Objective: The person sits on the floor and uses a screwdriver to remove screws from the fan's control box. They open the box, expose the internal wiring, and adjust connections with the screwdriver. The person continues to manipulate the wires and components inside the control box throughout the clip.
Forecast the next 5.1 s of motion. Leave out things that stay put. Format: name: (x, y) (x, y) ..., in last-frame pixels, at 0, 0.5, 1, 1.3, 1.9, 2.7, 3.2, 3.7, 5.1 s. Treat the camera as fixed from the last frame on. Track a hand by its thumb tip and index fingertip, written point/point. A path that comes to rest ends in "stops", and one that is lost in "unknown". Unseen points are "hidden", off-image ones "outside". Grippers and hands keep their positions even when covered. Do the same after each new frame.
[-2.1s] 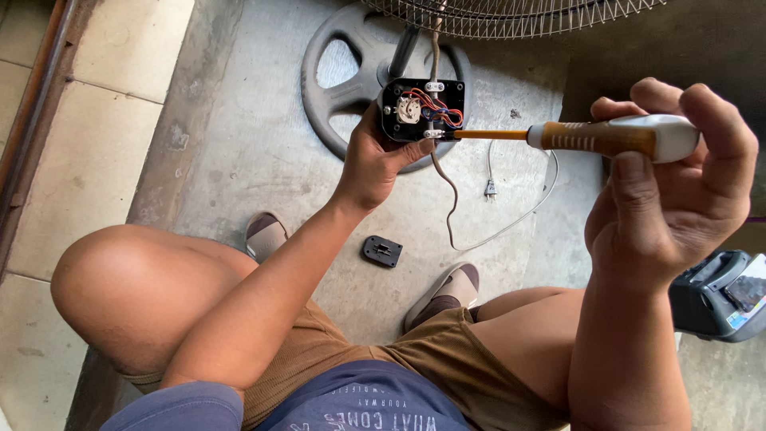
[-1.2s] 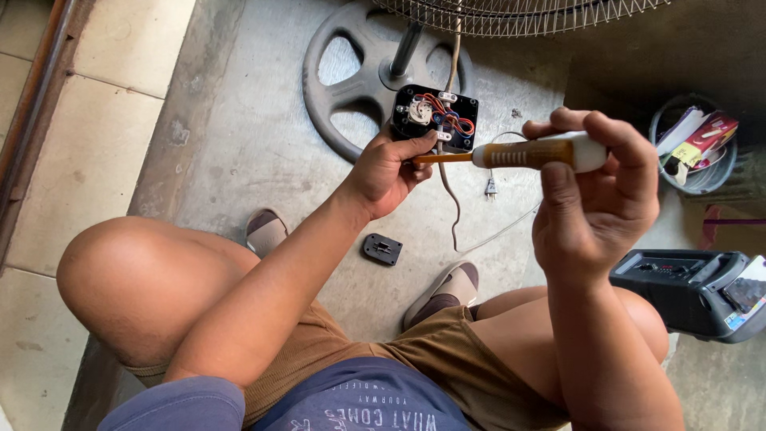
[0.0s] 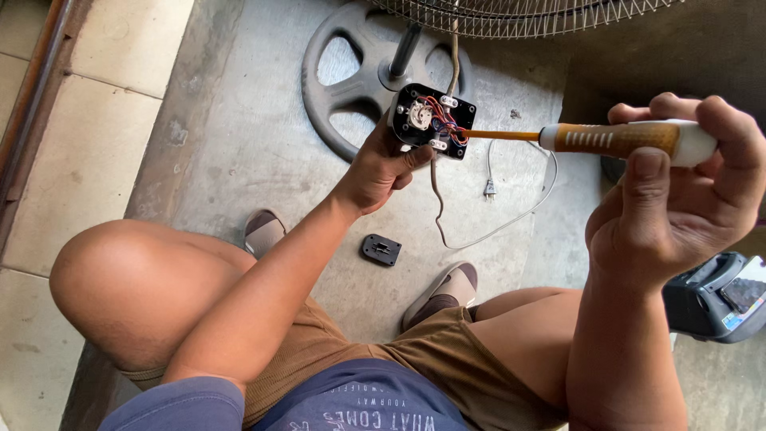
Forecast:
orange and white screwdriver: (589, 138) (567, 148) (566, 149) (567, 150) (566, 151) (553, 147) (543, 149) (529, 147) (535, 146)
black fan control box: (433, 120) (437, 124) (438, 124) (438, 123) (440, 123) (442, 100) (440, 100) (435, 99) (433, 97)
left hand: (427, 152)/(426, 106) (432, 159)/(428, 106) (432, 158)/(430, 107) (432, 158)/(431, 107) (432, 158)/(431, 109) (430, 121)/(434, 113) (429, 126)/(433, 117) (424, 126)/(426, 114) (424, 120)/(428, 117)
right hand: (643, 148)/(702, 117) (619, 155)/(668, 125) (616, 158)/(663, 129) (616, 156)/(665, 129) (615, 163)/(663, 135) (564, 159)/(649, 130) (569, 179)/(647, 119) (578, 175)/(624, 128) (557, 175)/(615, 124)

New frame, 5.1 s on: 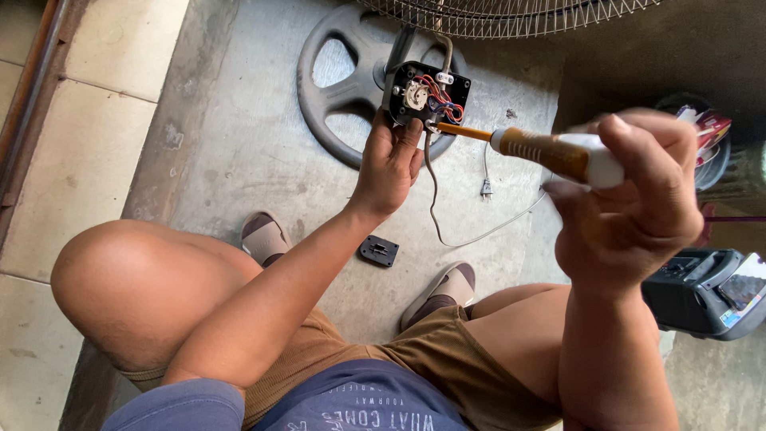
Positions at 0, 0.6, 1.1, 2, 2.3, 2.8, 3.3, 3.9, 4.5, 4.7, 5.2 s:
orange and white screwdriver: (529, 145) (528, 142) (531, 140) (515, 146) (513, 142) (513, 144) (506, 145) (506, 143) (506, 140) (513, 141) (499, 142)
black fan control box: (429, 97) (427, 100) (432, 106) (428, 111) (428, 110) (425, 109) (422, 107) (420, 108) (419, 108) (420, 107) (413, 102)
left hand: (420, 121)/(424, 117) (417, 121)/(421, 120) (428, 125)/(421, 133) (423, 130)/(423, 131) (423, 128)/(424, 125) (422, 126)/(424, 125) (421, 126)/(420, 123) (419, 125)/(419, 124) (418, 125)/(417, 123) (418, 125)/(418, 122) (412, 123)/(408, 123)
right hand: (551, 173)/(607, 122) (552, 165)/(611, 125) (549, 161)/(618, 113) (531, 167)/(598, 112) (523, 177)/(579, 125) (538, 175)/(597, 121) (528, 181)/(572, 127) (527, 177)/(568, 126) (528, 174)/(569, 118) (543, 162)/(583, 105) (497, 179)/(563, 112)

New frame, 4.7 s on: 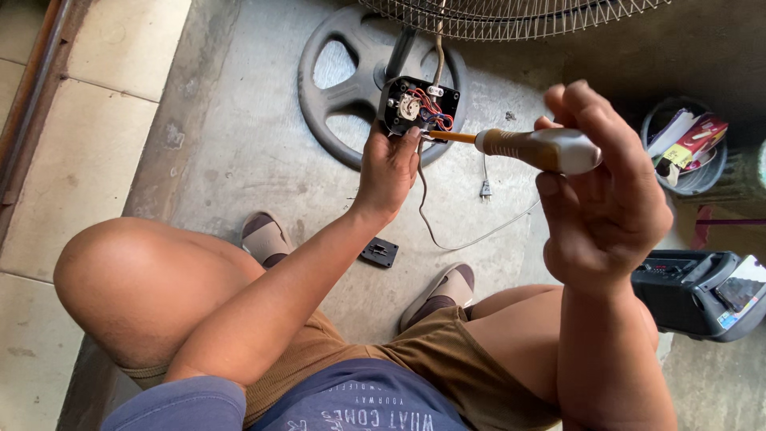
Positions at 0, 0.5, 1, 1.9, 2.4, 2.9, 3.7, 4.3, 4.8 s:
orange and white screwdriver: (512, 144) (499, 145) (494, 142) (511, 142) (506, 153) (514, 209) (483, 245) (451, 183) (488, 229)
black fan control box: (420, 109) (413, 104) (409, 105) (416, 99) (413, 102) (423, 104) (431, 101) stops
small white cable clamp: (425, 136) (425, 136) (425, 136) (425, 136) (425, 136) (425, 136) (423, 141) (404, 160) hidden
left hand: (418, 127)/(417, 124) (411, 124)/(407, 125) (409, 125)/(404, 124) (414, 120)/(411, 121) (411, 120)/(409, 121) (419, 124)/(416, 123) (409, 109)/(420, 119) stops
right hand: (542, 164)/(582, 109) (496, 182)/(562, 116) (514, 172)/(558, 113) (550, 167)/(591, 128) (552, 185)/(580, 156) (484, 150)/(494, 129) (435, 143)/(440, 132) (416, 167)/(421, 156) (462, 131)/(494, 117)

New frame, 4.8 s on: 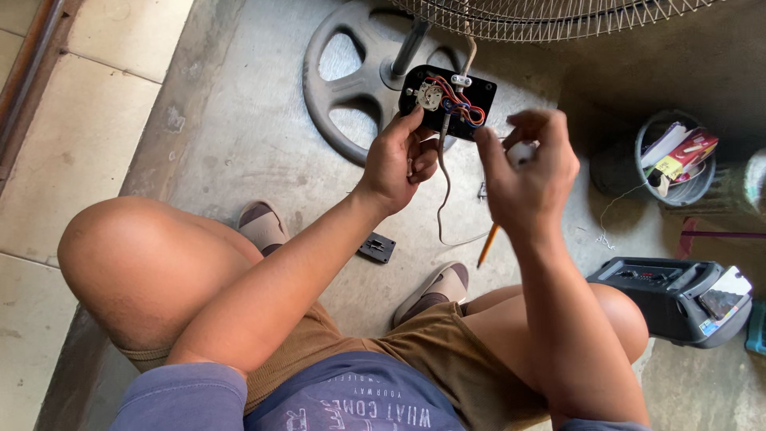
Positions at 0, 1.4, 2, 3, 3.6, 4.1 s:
orange and white screwdriver: (494, 227) (445, 215) (453, 200) (468, 219) (523, 200) (491, 254)
black fan control box: (448, 103) (425, 108) (440, 101) (435, 111) (426, 120) (436, 111)
left hand: (417, 106)/(430, 120) (336, 149)/(337, 159) (313, 156)/(315, 153) (415, 120)/(413, 85) (421, 135)/(412, 83) (430, 130)/(418, 75)
right hand: (474, 131)/(507, 119) (447, 135)/(440, 144) (461, 124)/(451, 135) (465, 133)/(453, 141) (526, 154)/(540, 117) (431, 175)/(435, 167)

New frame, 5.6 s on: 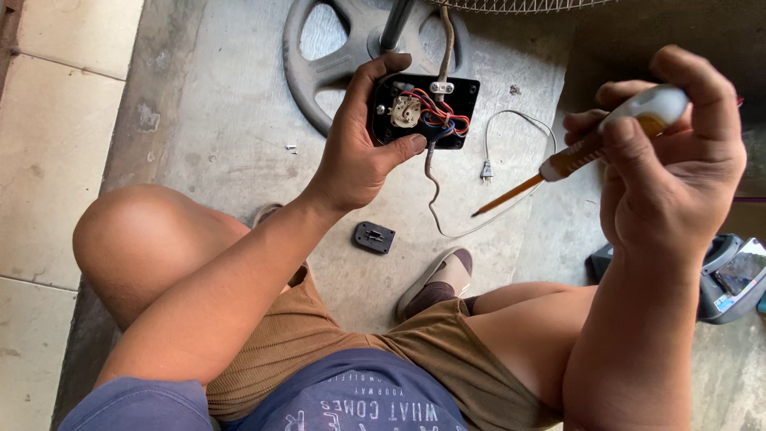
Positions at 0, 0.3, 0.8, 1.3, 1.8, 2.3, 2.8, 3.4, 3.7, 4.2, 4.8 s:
orange and white screwdriver: (580, 153) (595, 137) (609, 125) (617, 116) (606, 134) (606, 136) (603, 138) (567, 140) (559, 136) (575, 136) (554, 131)
black fan control box: (425, 111) (425, 112) (429, 113) (425, 110) (429, 113) (429, 114) (428, 114) (427, 120) (426, 130) stops
left hand: (429, 143)/(409, 62) (430, 144)/(410, 65) (431, 143)/(413, 66) (427, 138)/(412, 67) (432, 144)/(414, 66) (432, 145)/(415, 69) (433, 144)/(415, 70) (431, 153)/(423, 86) (426, 158)/(425, 102) (423, 158)/(429, 102) (423, 163)/(428, 109)
right hand: (620, 124)/(657, 68) (645, 115)/(677, 85) (719, 143)/(721, 87) (717, 157)/(704, 120) (662, 180)/(729, 137) (649, 175)/(727, 142) (642, 171)/(729, 149) (606, 166)/(699, 154) (565, 150)/(655, 124) (617, 146)/(693, 108) (598, 158)/(681, 105)

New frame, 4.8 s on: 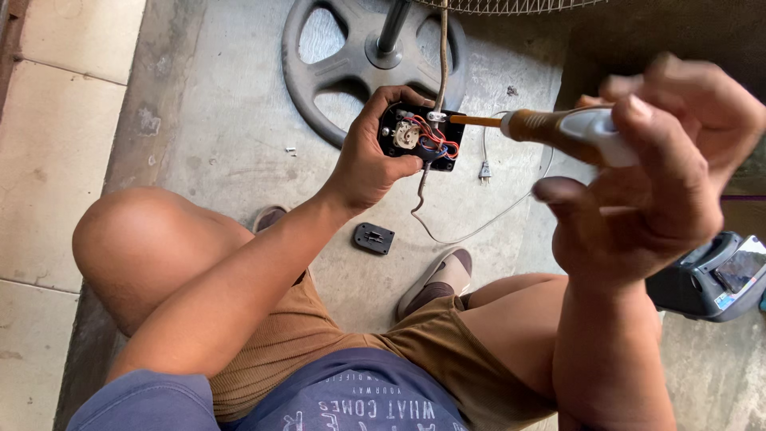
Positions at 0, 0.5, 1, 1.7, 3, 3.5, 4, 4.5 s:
orange and white screwdriver: (545, 128) (560, 132) (561, 137) (568, 134) (566, 127) (572, 116) (571, 123) (565, 123)
black fan control box: (423, 135) (423, 130) (429, 119) (425, 119) stops
left hand: (418, 162)/(422, 109) (433, 152)/(420, 99) (447, 144)/(428, 92) (445, 142)/(425, 91) (442, 139)/(424, 89) stops
right hand: (588, 155)/(667, 101) (593, 160)/(690, 101) (594, 172)/(694, 124) (602, 175)/(705, 123) (614, 172)/(704, 112) (604, 172)/(699, 108) (608, 168)/(712, 100) (625, 160)/(708, 82)

